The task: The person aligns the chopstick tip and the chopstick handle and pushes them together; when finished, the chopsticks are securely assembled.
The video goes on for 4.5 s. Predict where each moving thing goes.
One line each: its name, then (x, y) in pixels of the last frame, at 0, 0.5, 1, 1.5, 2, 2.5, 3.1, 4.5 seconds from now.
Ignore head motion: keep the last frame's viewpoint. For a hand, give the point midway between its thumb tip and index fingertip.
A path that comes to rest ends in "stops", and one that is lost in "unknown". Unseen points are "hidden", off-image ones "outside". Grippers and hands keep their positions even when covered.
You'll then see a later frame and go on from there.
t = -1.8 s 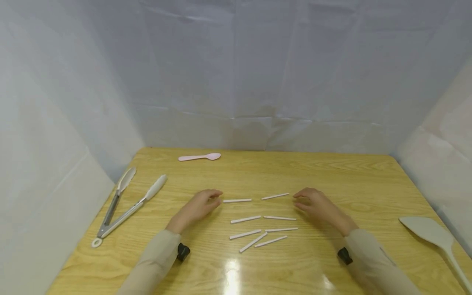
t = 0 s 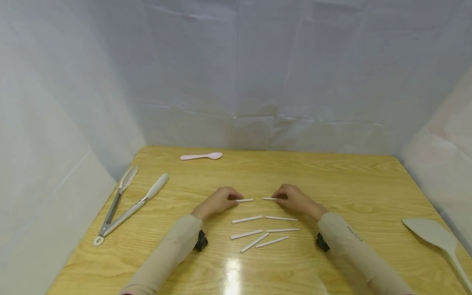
white chopstick handle: (240, 201) (240, 201) (244, 196) (247, 193) (247, 194) (248, 193) (248, 194) (252, 193)
left hand: (235, 199) (234, 199) (238, 196) (241, 192) (241, 192) (243, 192) stops

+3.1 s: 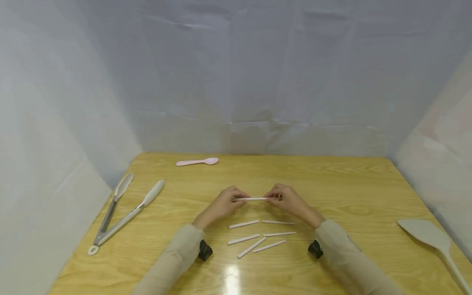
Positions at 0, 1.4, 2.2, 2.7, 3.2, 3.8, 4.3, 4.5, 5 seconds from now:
white chopstick handle: (245, 199) (248, 198) (248, 201) (247, 201) (245, 200) (242, 196) (243, 189) (243, 190) (246, 186)
white chopstick tip: (266, 198) (269, 198) (268, 201) (269, 201) (270, 200) (270, 196) (271, 190) stops
left hand: (242, 198) (243, 197) (242, 201) (243, 200) (238, 198) (233, 195) (233, 188) (233, 188) (235, 185)
right hand: (258, 197) (259, 196) (257, 201) (261, 200) (265, 199) (268, 195) (270, 190) (269, 189) (268, 186)

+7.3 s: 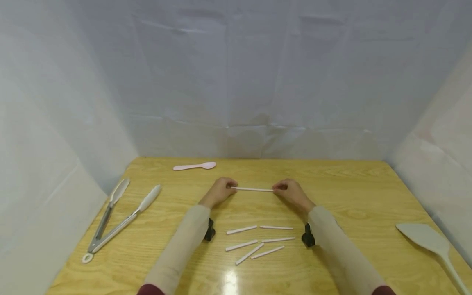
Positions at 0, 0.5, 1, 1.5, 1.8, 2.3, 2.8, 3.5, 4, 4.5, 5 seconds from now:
left hand: (231, 186) (229, 185) (233, 194) (235, 207) (235, 217) (236, 226) (235, 227) (236, 226) (236, 221) stops
right hand: (266, 188) (267, 191) (268, 200) (268, 213) (268, 220) (267, 226) (267, 226) (267, 224) (263, 219) stops

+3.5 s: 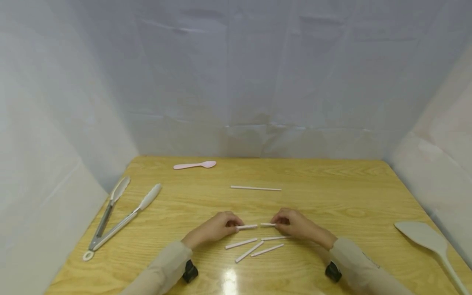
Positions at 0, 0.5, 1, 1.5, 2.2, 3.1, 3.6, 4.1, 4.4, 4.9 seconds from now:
white chopstick handle: (243, 227) (243, 221) (243, 219) (243, 219) (242, 218) (244, 213) stops
white chopstick tip: (274, 225) (271, 220) (271, 219) stops
left hand: (235, 224) (236, 220) (236, 218) (235, 218) (238, 217) (241, 212) stops
right hand: (267, 222) (263, 218) (263, 217) (264, 216) (263, 216) stops

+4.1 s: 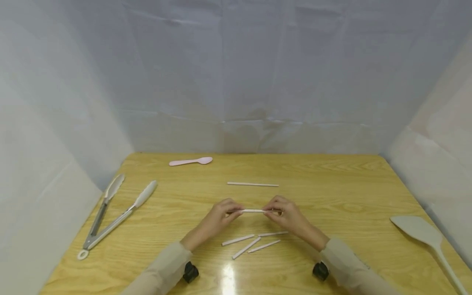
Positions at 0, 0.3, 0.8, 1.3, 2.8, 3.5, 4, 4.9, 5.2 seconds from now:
white chopstick handle: (242, 211) (242, 210) (244, 211) (245, 212) (238, 202) (238, 192) stops
white chopstick tip: (266, 211) (265, 210) (267, 212) (269, 212) (267, 200) (267, 192) (266, 190) stops
left hand: (237, 209) (236, 209) (238, 210) (240, 210) (231, 200) (228, 191) stops
right hand: (257, 210) (255, 209) (257, 210) (260, 210) (263, 200) (264, 191) stops

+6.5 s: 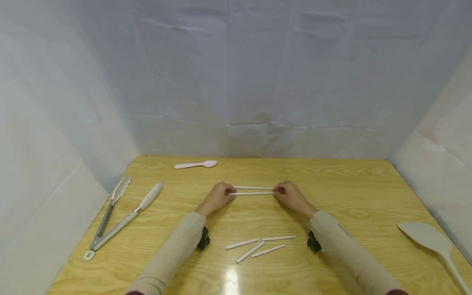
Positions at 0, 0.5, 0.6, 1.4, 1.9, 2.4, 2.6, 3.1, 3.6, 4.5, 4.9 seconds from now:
left hand: (231, 192) (228, 192) (227, 192) (230, 201) (231, 211) (234, 223) (235, 227) (238, 237) (238, 240) (237, 238) (238, 233)
right hand: (266, 191) (268, 192) (268, 193) (270, 204) (270, 214) (269, 223) (270, 227) (269, 233) (268, 234) (270, 233) (269, 228)

